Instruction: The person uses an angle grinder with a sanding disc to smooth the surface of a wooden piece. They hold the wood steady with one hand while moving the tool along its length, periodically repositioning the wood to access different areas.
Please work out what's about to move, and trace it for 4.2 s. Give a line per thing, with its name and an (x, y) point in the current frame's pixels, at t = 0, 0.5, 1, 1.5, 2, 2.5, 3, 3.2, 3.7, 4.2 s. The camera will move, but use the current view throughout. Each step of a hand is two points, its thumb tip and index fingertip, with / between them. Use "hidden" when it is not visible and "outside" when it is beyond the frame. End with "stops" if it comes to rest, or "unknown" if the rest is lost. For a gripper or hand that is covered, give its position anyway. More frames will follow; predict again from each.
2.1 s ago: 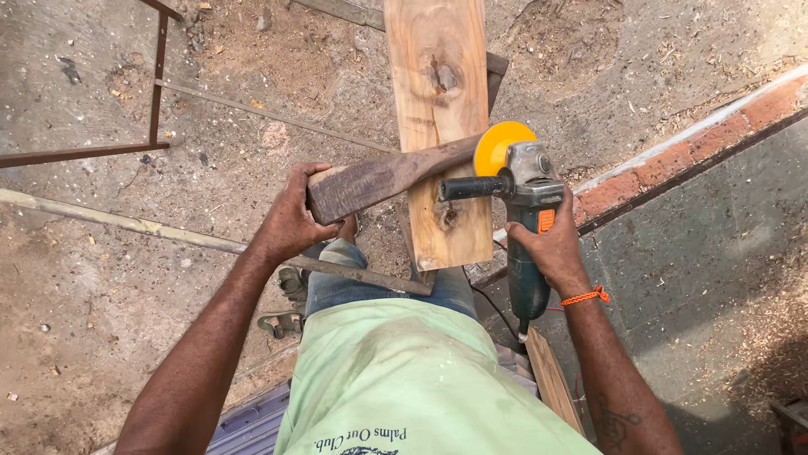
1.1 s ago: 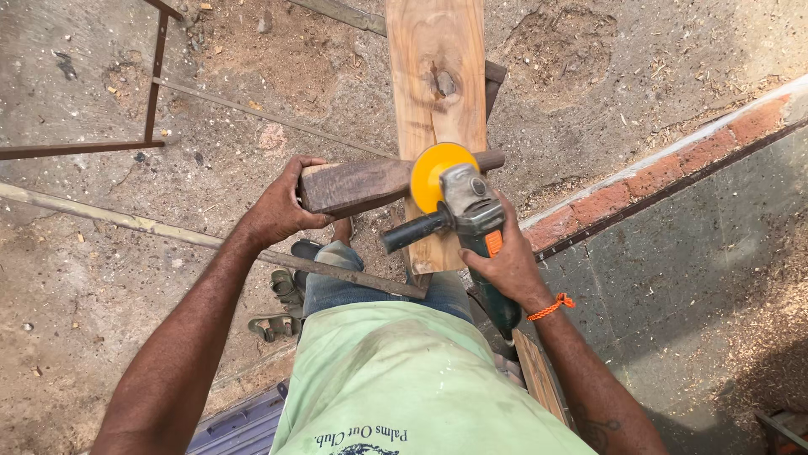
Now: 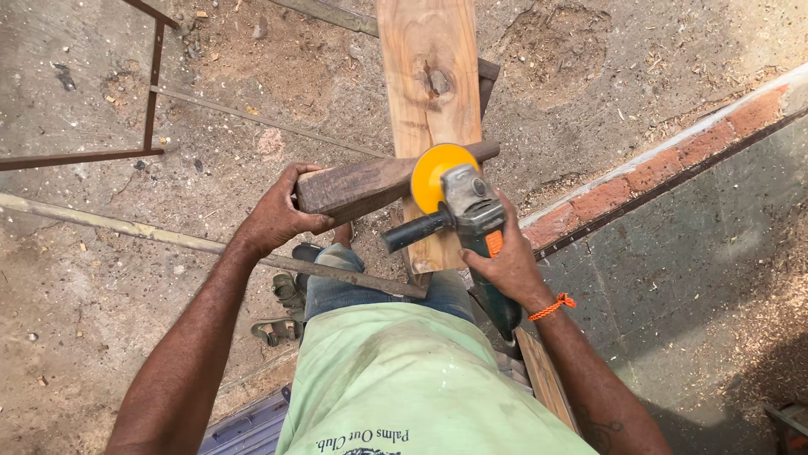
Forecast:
angle grinder with yellow sanding disc: (480, 233) (476, 234) (478, 235) (487, 225) (502, 222) (526, 222) (518, 230) (482, 239) (494, 231) (512, 232)
right hand: (464, 256)/(500, 190) (460, 256)/(494, 190) (463, 258)/(494, 193) (473, 248)/(507, 187) (485, 243)/(522, 181) (505, 236)/(536, 186) (498, 246)/(536, 193) (468, 263)/(498, 198) (478, 253)/(513, 193) (493, 253)/(532, 193)

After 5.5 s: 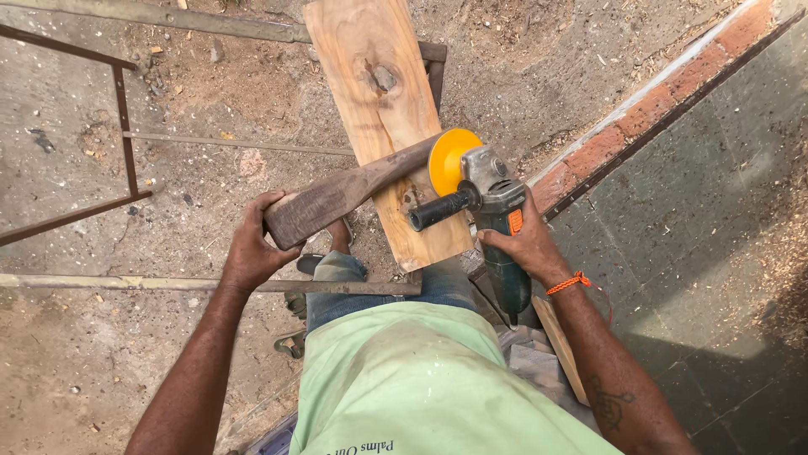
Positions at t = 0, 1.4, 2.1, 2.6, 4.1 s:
dark tapered wooden piece: (356, 187) (361, 185) (429, 155) (371, 152) (382, 185)
angle grinder with yellow sanding disc: (501, 216) (556, 261) (596, 247) (562, 267) (489, 227)
left hand: (306, 250)/(281, 193) (297, 219)/(345, 258) (462, 100)/(430, 49) (313, 151)/(299, 162) (321, 221)/(315, 210)
right hand: (481, 235)/(506, 181) (557, 268)/(540, 242) (615, 253)/(581, 227) (567, 261)/(547, 238) (475, 253)/(502, 187)

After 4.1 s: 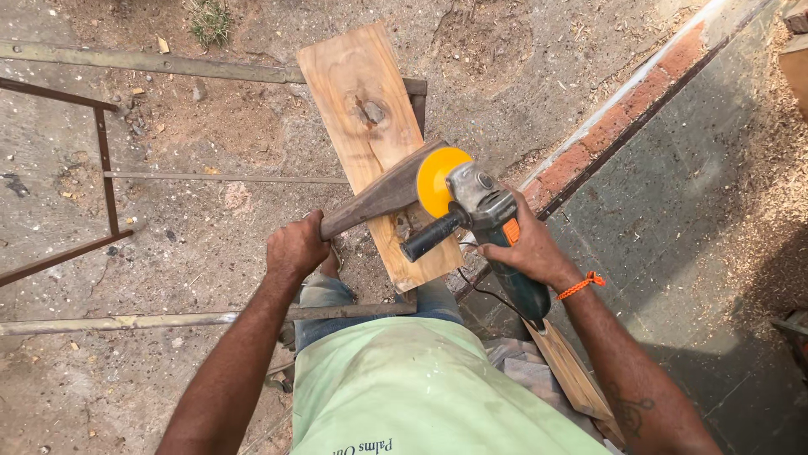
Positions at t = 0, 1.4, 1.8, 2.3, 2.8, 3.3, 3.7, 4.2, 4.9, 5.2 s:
dark tapered wooden piece: (385, 195) (380, 175) (386, 180) (377, 187) (387, 190) (379, 181) (379, 185) (382, 185) (381, 186) (374, 186)
angle grinder with yellow sanding disc: (495, 225) (520, 215) (476, 226) (464, 218) (470, 239) (488, 218) (482, 188) (497, 196) (519, 224) (497, 190)
left hand: (327, 233)/(321, 222) (327, 240)/(324, 214) (334, 248)/(326, 218) (331, 251)/(324, 232) (323, 233)/(318, 223) (327, 245)/(320, 227) (330, 239)/(320, 228) (330, 235)/(318, 223) (319, 232)/(309, 221) (330, 228)/(315, 218)
right hand: (484, 251)/(504, 187) (504, 231)/(521, 176) (467, 255)/(486, 183) (454, 246)/(469, 175) (460, 267)/(477, 197) (473, 242)/(501, 177) (466, 213)/(490, 142) (483, 222)/(508, 156) (504, 252)/(517, 183) (494, 223)/(500, 153)

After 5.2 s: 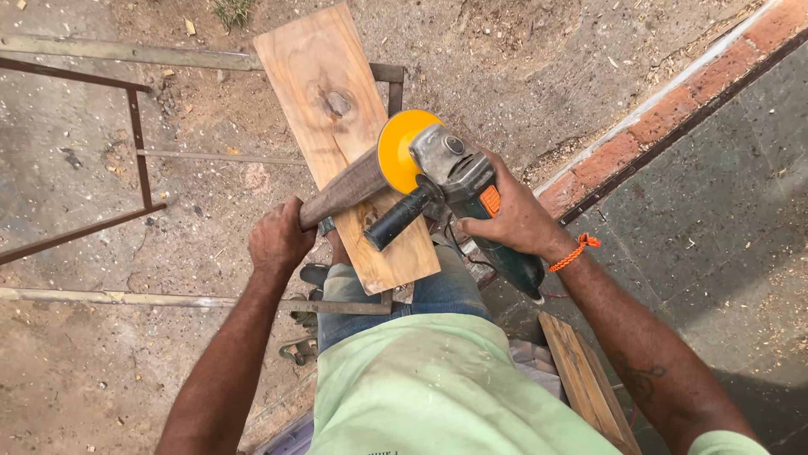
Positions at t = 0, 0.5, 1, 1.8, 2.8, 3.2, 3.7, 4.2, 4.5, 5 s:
angle grinder with yellow sanding disc: (472, 195) (511, 223) (505, 229) (498, 193) (512, 188) (494, 211) (480, 196) (475, 189) (418, 219) (492, 228)
left hand: (313, 223)/(298, 212) (306, 223)/(295, 215) (304, 222)/(295, 213) (304, 217)/(293, 213) (308, 219)/(299, 211) (320, 248)/(318, 228) (328, 257)/(320, 233) (325, 253)/(320, 228) (317, 249)/(308, 235) (320, 234)/(304, 226)
right hand: (466, 230)/(478, 154) (511, 229)/(496, 201) (501, 236)/(485, 210) (493, 195)/(478, 169) (509, 209)/(496, 163) (487, 231)/(489, 188) (472, 222)/(475, 143) (461, 217)/(474, 136) (427, 243)/(418, 167) (472, 250)/(489, 179)

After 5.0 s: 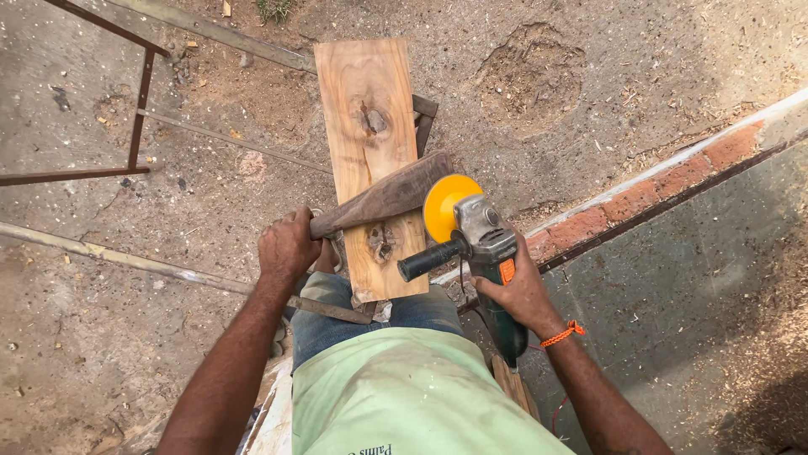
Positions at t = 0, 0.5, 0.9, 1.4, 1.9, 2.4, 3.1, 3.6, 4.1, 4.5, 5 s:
dark tapered wooden piece: (383, 198) (378, 193) (378, 193) (375, 198) (379, 190) (378, 190) (373, 195) (378, 197) (374, 197) (368, 191) (376, 188)
angle grinder with yellow sanding disc: (492, 263) (494, 260) (498, 256) (515, 263) (517, 261) (434, 247) (470, 209) (520, 212) (511, 221) (514, 227) (518, 245)
left hand: (321, 233)/(307, 222) (324, 234)/(309, 220) (322, 231)/(310, 221) (319, 232)/(307, 225) (322, 243)/(315, 216) (321, 241)/(315, 227) (327, 266)/(325, 237) (324, 243)/(318, 223) (319, 243)/(315, 223) (312, 249)/(317, 233) (318, 225)/(305, 211)
right hand: (471, 279)/(499, 218) (475, 280)/(505, 213) (479, 279)/(499, 214) (512, 260)/(497, 230) (510, 271)/(510, 237) (434, 275)/(446, 203) (457, 234)/(485, 171) (513, 229)/(515, 179) (507, 241)/(509, 185) (506, 245)/(512, 193) (505, 255)/(515, 215)

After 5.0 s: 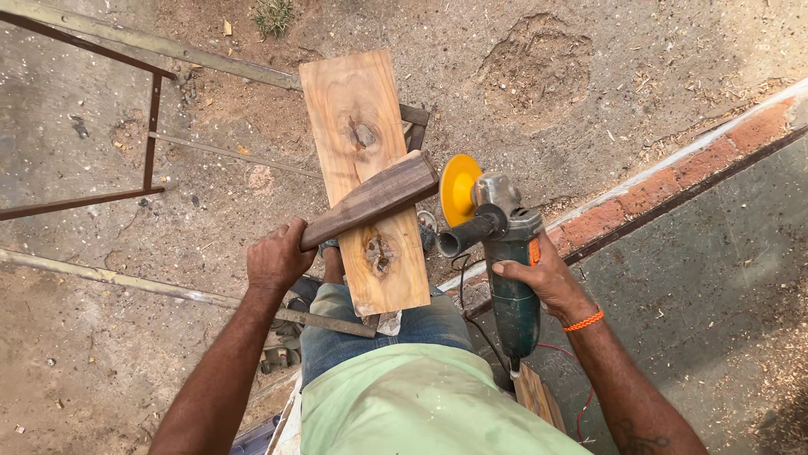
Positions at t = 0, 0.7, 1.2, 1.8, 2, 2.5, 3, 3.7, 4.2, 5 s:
dark tapered wooden piece: (370, 202) (361, 197) (372, 210) (370, 208) (366, 201) (364, 195) (363, 190) (358, 207) (375, 191) (367, 186)
angle grinder with yellow sanding disc: (511, 255) (492, 248) (503, 256) (486, 249) (491, 266) (518, 229) (508, 228) (457, 215) (520, 240) (524, 254)
left hand: (314, 243)/(301, 230) (312, 256)/(306, 230) (312, 242)/(302, 230) (313, 242)/(304, 228) (314, 238)/(302, 226) (304, 234)/(295, 225) (308, 240)/(302, 224) (319, 265)/(324, 242) (323, 241)/(309, 220) (320, 260)/(317, 235)
right hand: (498, 267)/(508, 223) (478, 269)/(490, 216) (490, 278)/(502, 218) (472, 277)/(493, 213) (474, 290)/(489, 229) (516, 227)/(496, 203) (501, 228)/(484, 205) (451, 245)/(464, 171) (510, 253)/(519, 222) (518, 258)/(514, 227)

